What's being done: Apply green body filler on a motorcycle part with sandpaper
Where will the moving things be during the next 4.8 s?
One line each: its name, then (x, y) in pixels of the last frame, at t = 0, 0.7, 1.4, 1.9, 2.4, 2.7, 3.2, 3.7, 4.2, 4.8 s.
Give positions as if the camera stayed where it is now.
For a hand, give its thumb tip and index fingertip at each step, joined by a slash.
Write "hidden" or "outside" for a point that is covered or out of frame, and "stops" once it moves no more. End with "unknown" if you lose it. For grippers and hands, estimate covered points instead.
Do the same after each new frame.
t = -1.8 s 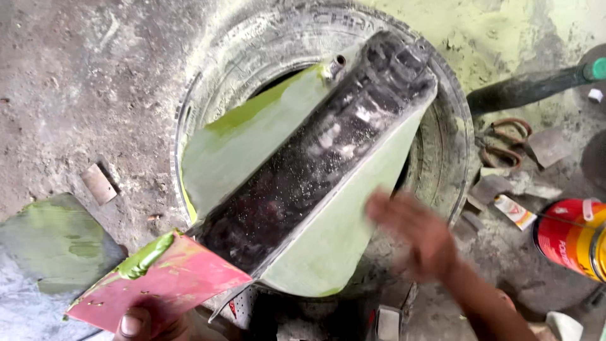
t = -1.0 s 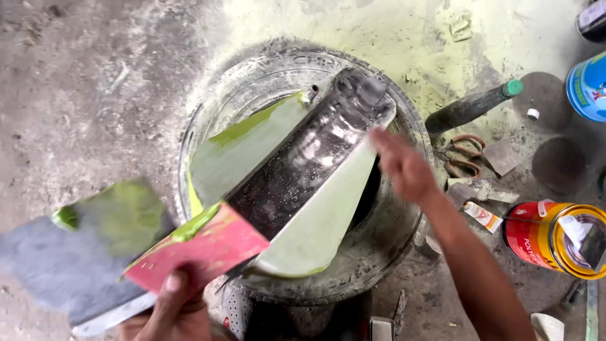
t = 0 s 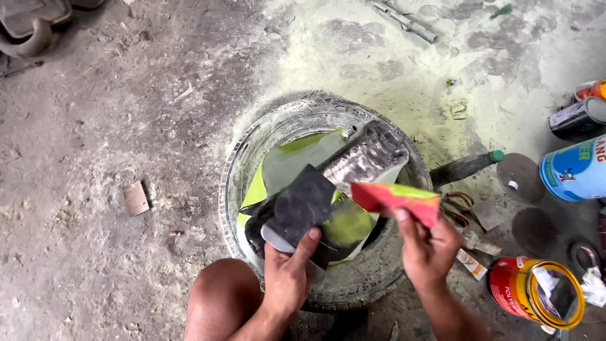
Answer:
red plastic spreader: (396, 202) (367, 193) (432, 208) (375, 214) (423, 213) (387, 208) (352, 204) (351, 211) (375, 214) (381, 212)
wide dark metal scraper: (317, 216) (321, 220) (317, 216) (315, 215) (245, 168) (205, 148) (214, 148) (225, 156) (218, 154) (216, 155)
left hand: (316, 229)/(313, 210) (318, 234)/(320, 217) (317, 223)/(316, 208) (325, 225)/(329, 220) (249, 167)/(228, 164) (204, 157)/(192, 166) (208, 156)/(202, 160) (218, 171)/(211, 179) (215, 168)/(211, 172) (211, 168)/(205, 176)
right hand: (403, 215)/(407, 236) (375, 204)/(372, 184) (449, 213)/(439, 205) (365, 231)/(356, 223) (440, 204)/(435, 194) (393, 211)/(381, 206) (362, 203)/(351, 204) (365, 209)/(351, 209) (377, 223)/(362, 223) (387, 210)/(375, 210)

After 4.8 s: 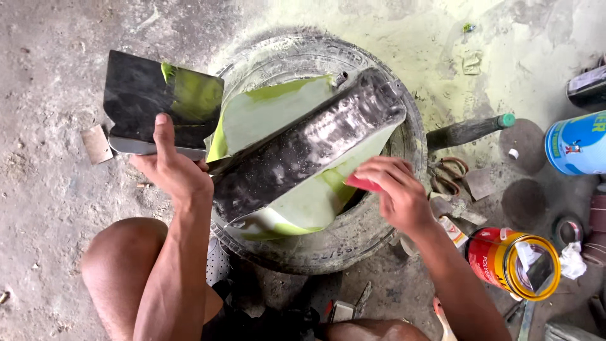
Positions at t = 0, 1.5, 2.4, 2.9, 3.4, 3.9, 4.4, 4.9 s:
red plastic spreader: (365, 182) (375, 177) (384, 171) (364, 165) (359, 164) (376, 192) (345, 174) (342, 178)
left hand: (154, 119)/(152, 129) (157, 126)/(149, 133) (162, 118)/(154, 139) (156, 118)/(147, 126) (157, 118)/(148, 128) (162, 119)/(155, 139) (161, 126)/(152, 132) (160, 119)/(158, 143)
right hand: (372, 180)/(359, 179) (383, 174)/(370, 172) (372, 181)/(370, 172) (373, 164)/(358, 163) (365, 169)/(349, 171) (361, 201)/(366, 194) (358, 171)/(339, 172) (355, 180)/(336, 174)

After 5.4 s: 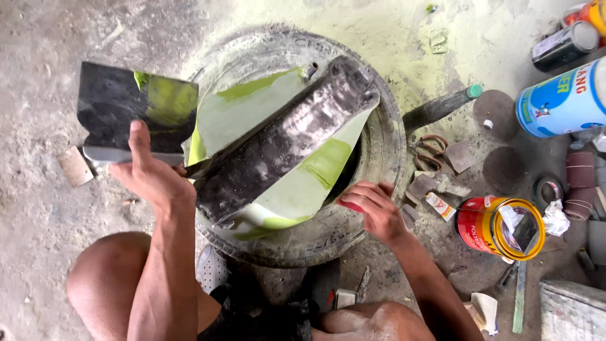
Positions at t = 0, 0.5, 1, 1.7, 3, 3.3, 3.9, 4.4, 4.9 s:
red plastic spreader: (351, 204) (309, 167) (343, 178) (372, 144) (344, 138) (345, 142) (366, 172) (342, 141) (364, 149)
left hand: (135, 125)/(137, 147) (133, 133)/(128, 140) (134, 129)/(137, 152) (133, 128)/(131, 154) (135, 128)/(114, 138) (134, 131)/(116, 141) (136, 130)/(119, 146) stops
right hand: (349, 202)/(345, 198) (322, 160)/(305, 166) (341, 186)/(328, 184) (377, 141)/(367, 139) (352, 136)/(339, 138) (358, 144)/(338, 138) (370, 173)/(361, 168) (351, 140)/(339, 136) (356, 157)/(349, 150)

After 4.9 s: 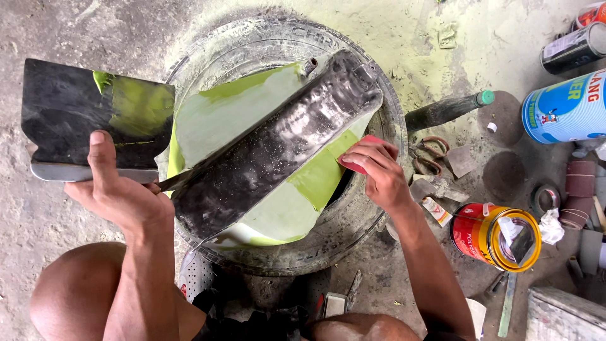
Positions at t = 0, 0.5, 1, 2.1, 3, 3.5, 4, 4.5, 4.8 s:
red plastic spreader: (365, 154) (388, 166) (370, 125) (368, 114) (324, 151) (277, 213) (395, 119) (345, 145) (325, 174)
wide dark metal scraper: (98, 119) (98, 123) (99, 123) (99, 120) (109, 156) (141, 154) (170, 155) (156, 152) (156, 159)
left hand: (96, 137)/(83, 153) (96, 137)/(75, 158) (101, 136)/(88, 160) (90, 136)/(95, 121) (114, 191)/(128, 213) (141, 184)/(153, 201) (161, 170)/(177, 180) (154, 168)/(144, 216) (147, 175)/(156, 181)
right hand: (355, 163)/(348, 156) (393, 170)/(383, 162) (362, 130)/(364, 123) (379, 142)/(366, 114) (343, 169)/(318, 154) (296, 226)/(273, 209) (400, 120)/(386, 108) (372, 166)/(341, 141) (338, 194)/(328, 168)

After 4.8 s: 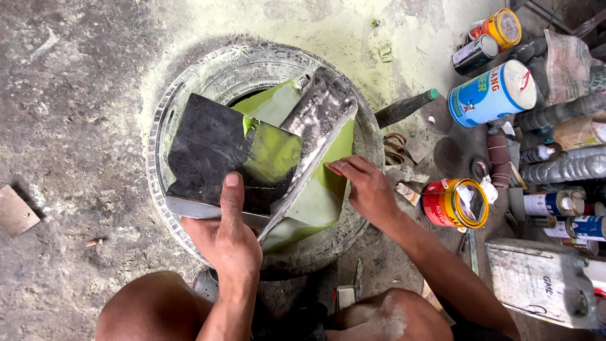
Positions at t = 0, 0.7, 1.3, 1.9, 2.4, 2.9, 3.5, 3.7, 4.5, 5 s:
red plastic spreader: (333, 169) (383, 145) (348, 154) (376, 130) (380, 152) (351, 153) (361, 113) (357, 115) (347, 159) (341, 224)
wide dark metal scraper: (233, 161) (244, 161) (248, 161) (238, 193) (243, 198) (222, 192) (212, 189) (213, 187) (203, 190) (227, 186)
left hand: (231, 175)/(230, 183) (245, 174)/(232, 170) (248, 174)/(237, 172) (250, 210)/(211, 193) (258, 214)/(220, 199) (234, 209)/(189, 191) (220, 206)/(192, 205) (219, 205)/(189, 198) (204, 214)/(166, 200) (228, 209)/(208, 216)
right hand: (346, 185)/(337, 163) (387, 145)/(380, 136) (363, 165)/(347, 149) (378, 129)/(376, 119) (381, 159)/(389, 150) (343, 173)/(353, 149) (367, 127)/(365, 108) (364, 124)/(358, 113) (367, 182)/(350, 153) (367, 235)/(345, 211)

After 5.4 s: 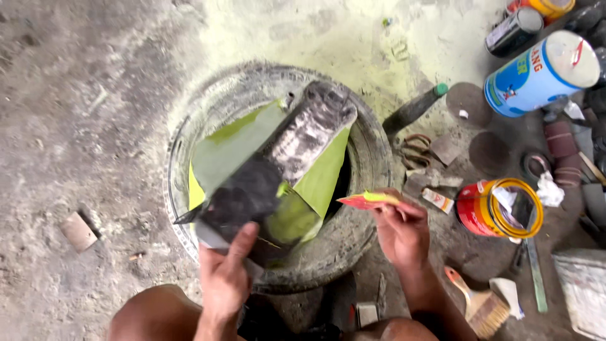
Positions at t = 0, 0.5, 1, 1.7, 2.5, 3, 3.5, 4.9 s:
red plastic spreader: (369, 201) (358, 221) (365, 135) (336, 206) (368, 138) (353, 177) (344, 226) (317, 200)
wide dark metal scraper: (256, 214) (300, 214) (190, 214) (168, 240) (174, 240) (189, 230) (198, 213) (177, 191)
left hand: (250, 226)/(242, 198) (297, 233)/(291, 212) (185, 235)/(147, 219) (184, 275)/(159, 261) (195, 278)/(169, 259) (209, 257)/(183, 247) (192, 230)/(163, 221) (167, 209)/(149, 213)
right hand: (385, 213)/(388, 197) (349, 216)/(350, 212) (369, 141)/(366, 133) (335, 213)/(338, 199) (367, 141)/(366, 138) (350, 182)/(354, 173) (347, 230)/(337, 222) (332, 197)/(315, 193)

